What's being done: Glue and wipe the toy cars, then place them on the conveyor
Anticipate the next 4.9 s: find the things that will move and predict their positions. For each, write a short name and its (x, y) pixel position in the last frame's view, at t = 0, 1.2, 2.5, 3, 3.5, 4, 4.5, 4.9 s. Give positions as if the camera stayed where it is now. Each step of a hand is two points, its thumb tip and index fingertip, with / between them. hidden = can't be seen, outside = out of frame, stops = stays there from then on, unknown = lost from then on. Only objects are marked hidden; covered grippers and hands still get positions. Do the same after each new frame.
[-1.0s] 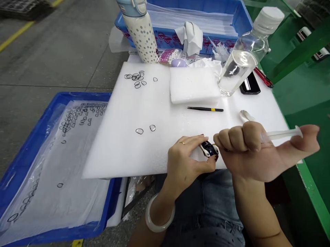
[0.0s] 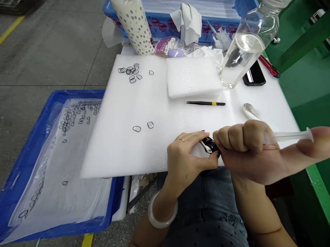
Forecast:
black and white toy car: (210, 145) (210, 147) (203, 139) stops
clear glue syringe: (268, 138) (221, 49) (206, 57) stops
white wiping cloth: (253, 112) (253, 112) hidden outside outside hidden (213, 131) (204, 151)
clear plastic bottle with white cap: (247, 48) (247, 48) (247, 48) (256, 47) (315, 29) (256, 41) stops
small black-rimmed car window piece: (150, 125) (150, 125) (149, 124) (154, 124) (154, 123) (179, 140) (197, 133) (198, 155)
left hand: (210, 150)/(209, 135) (210, 152)/(209, 137) (148, 123)/(148, 123) (154, 124)/(157, 121) (153, 125)/(157, 122) (176, 139)/(180, 133) (196, 131)/(199, 128) (208, 158)/(206, 159)
right hand: outside/(264, 150) outside/(221, 53) unknown

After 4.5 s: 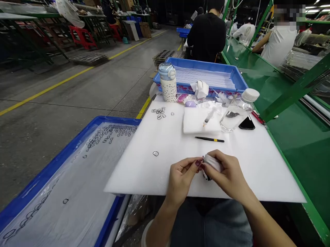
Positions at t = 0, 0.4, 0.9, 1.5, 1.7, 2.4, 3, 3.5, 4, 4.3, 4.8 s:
white wiping cloth: (212, 163) (206, 178) (220, 164) (229, 162) (246, 172) (217, 170) (216, 170) (218, 174) (219, 176) (220, 175) (219, 173)
small black-rimmed car window piece: (201, 163) (201, 180) (193, 166) (190, 167) (196, 167) hidden hidden hidden hidden hidden hidden
left hand: (200, 161)/(202, 159) (208, 182)/(207, 186) (191, 167)/(193, 163) (189, 168)/(190, 164) (200, 171)/(197, 166) (205, 170)/(205, 163) (202, 171)/(206, 159) (202, 170)/(206, 158) (201, 170)/(206, 159) (206, 175)/(210, 161) (203, 171)/(207, 161)
right hand: (204, 163)/(206, 165) (206, 178)/(203, 185) (214, 161)/(213, 164) (227, 168)/(222, 163) (245, 163)/(242, 163) (214, 167)/(212, 167) (215, 168)/(212, 167) (218, 177)/(214, 173) (217, 179)/(211, 175) (219, 177)/(212, 174) (216, 174)/(209, 172)

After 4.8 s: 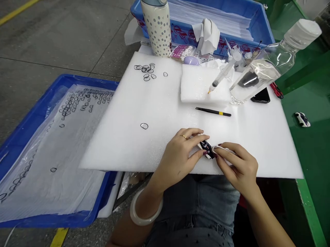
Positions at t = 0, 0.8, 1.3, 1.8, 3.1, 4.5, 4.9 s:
black and white toy car: (207, 148) (205, 147) (203, 150) (224, 145) outside outside hidden
black and white toy car: (302, 119) (302, 119) (302, 119) (302, 119) (214, 146) (223, 150) (220, 150)
clear glue syringe: (221, 75) (221, 75) (221, 75) (221, 75) (221, 75) (263, 133) (280, 144)
white wiping cloth: (219, 149) (217, 155) (216, 146) (252, 126) stops
left hand: (204, 148)/(210, 138) (197, 147)/(210, 137) (203, 152)/(208, 142) (212, 153)/(203, 132) (198, 146)/(208, 133) (220, 158)/(216, 140) (223, 157)/(217, 141)
right hand: (219, 153)/(212, 151) (216, 160)/(210, 158) (220, 150)/(213, 145) (224, 152)/(224, 133) (218, 112)/(218, 104) (249, 125)/(241, 145) outside/(267, 158)

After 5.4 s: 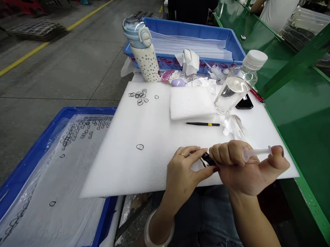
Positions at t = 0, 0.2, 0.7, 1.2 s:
clear glue syringe: (247, 154) (250, 156) (250, 159) (232, 165)
right hand: (279, 141)/(244, 165) (288, 143)/(246, 167) (289, 150)/(246, 170) (290, 161)/(236, 174)

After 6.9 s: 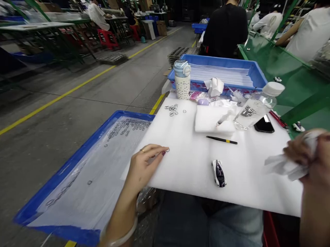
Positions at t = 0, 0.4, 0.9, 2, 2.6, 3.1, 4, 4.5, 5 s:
white wiping cloth: (290, 163) (275, 184) (272, 184) (272, 183) (276, 184) (274, 193) (246, 172) (233, 176) (232, 176)
small black-rimmed car window piece: (167, 150) (167, 149) (169, 152) (174, 152) (220, 169) (219, 167) (212, 168) hidden hidden
left hand: (162, 154)/(167, 152) (165, 147)/(166, 147) (166, 156)/(166, 155) (177, 154)/(170, 151) (218, 166)/(220, 168) (219, 167)/(220, 166) (213, 172)/(212, 167) (220, 178)/(222, 174) (215, 174)/(217, 168)
right hand: (306, 140)/(300, 154) (290, 162)/(284, 174) (287, 163)/(282, 174) (287, 162)/(281, 174) (300, 164)/(287, 173) (278, 172)/(279, 176) (243, 176)/(238, 174) (226, 174)/(225, 174) (225, 174)/(224, 173)

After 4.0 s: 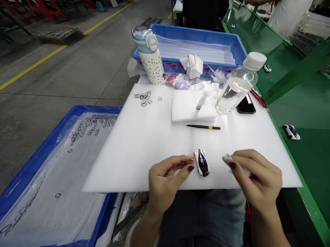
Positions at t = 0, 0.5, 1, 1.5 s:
white wiping cloth: (228, 160) (217, 164) stops
left hand: (194, 165)/(193, 160) (204, 168)/(206, 163) (198, 165)/(200, 158) (196, 164)/(199, 155)
right hand: (226, 164)/(220, 164) (210, 163)/(209, 163) stops

